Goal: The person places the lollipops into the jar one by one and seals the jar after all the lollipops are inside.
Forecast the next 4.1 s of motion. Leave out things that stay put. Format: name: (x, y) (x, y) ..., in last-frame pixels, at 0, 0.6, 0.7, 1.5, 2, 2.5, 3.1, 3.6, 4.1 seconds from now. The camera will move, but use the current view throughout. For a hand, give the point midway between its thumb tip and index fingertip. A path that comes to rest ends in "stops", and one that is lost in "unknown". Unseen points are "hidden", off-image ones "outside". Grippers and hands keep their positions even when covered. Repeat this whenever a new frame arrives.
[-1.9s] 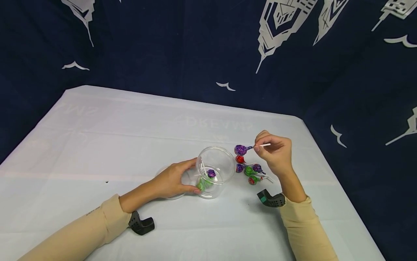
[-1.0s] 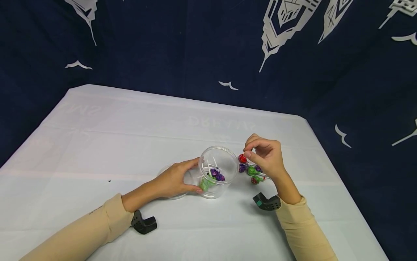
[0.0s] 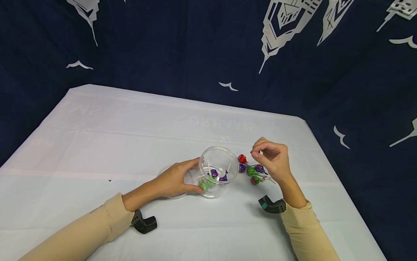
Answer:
right hand: (256, 153) (265, 158) (266, 159) (266, 159) (260, 160) (257, 163) stops

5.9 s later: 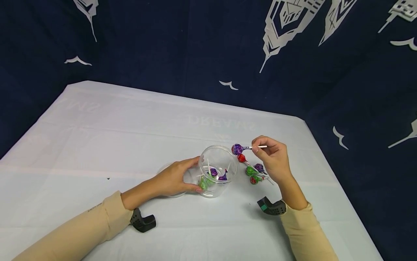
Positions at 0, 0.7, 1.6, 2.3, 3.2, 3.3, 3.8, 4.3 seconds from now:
purple lollipop: (238, 149) (213, 189) stops
right hand: (256, 147) (246, 155) (252, 153) (259, 156) (262, 158) (262, 158) (257, 160) (256, 163)

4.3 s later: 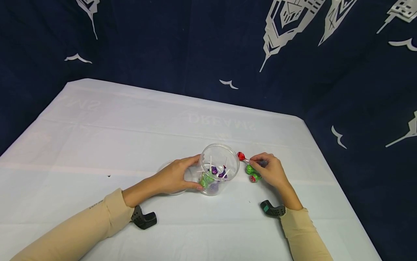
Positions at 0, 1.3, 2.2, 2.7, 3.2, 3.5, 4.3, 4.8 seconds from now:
red lollipop: (242, 156) (241, 156) (242, 161) (244, 153) (246, 148) (245, 146) (224, 154) (213, 175)
right hand: (255, 162) (255, 162) (257, 158) (261, 153) (264, 149) (264, 146) (245, 144) (245, 145)

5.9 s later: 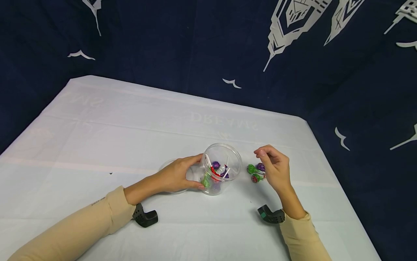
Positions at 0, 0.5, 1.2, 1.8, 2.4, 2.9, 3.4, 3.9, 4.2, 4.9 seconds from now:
green lollipop: (251, 169) (251, 169) (251, 169) (251, 169) (251, 169) (251, 169) (251, 168) (254, 165) (254, 164) (256, 157)
right hand: (262, 152) (269, 153) (275, 161) (270, 171) (267, 174) (267, 175) (267, 175) (270, 171) (270, 169) (272, 164)

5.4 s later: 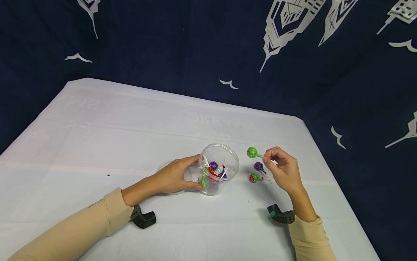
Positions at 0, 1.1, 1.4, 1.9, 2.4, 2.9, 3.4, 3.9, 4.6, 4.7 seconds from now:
green lollipop: (253, 152) (229, 151) (216, 171) stops
right hand: (268, 157) (246, 153) (244, 152) (245, 153) (246, 155) (250, 158) (253, 158) (259, 160) (268, 170) (270, 171)

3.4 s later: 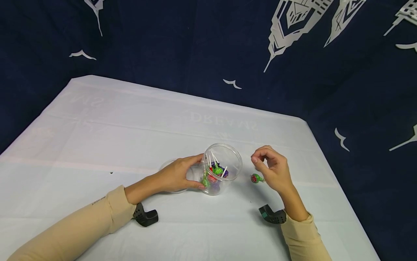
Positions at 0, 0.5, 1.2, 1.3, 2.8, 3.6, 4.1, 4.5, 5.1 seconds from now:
purple lollipop: (261, 167) (261, 167) (261, 167) (261, 167) (262, 167) (262, 166) (263, 161) (263, 159) (263, 151)
right hand: (257, 159) (262, 160) (271, 170) (273, 172) (274, 177) (276, 174) (278, 170) (278, 166) (278, 159)

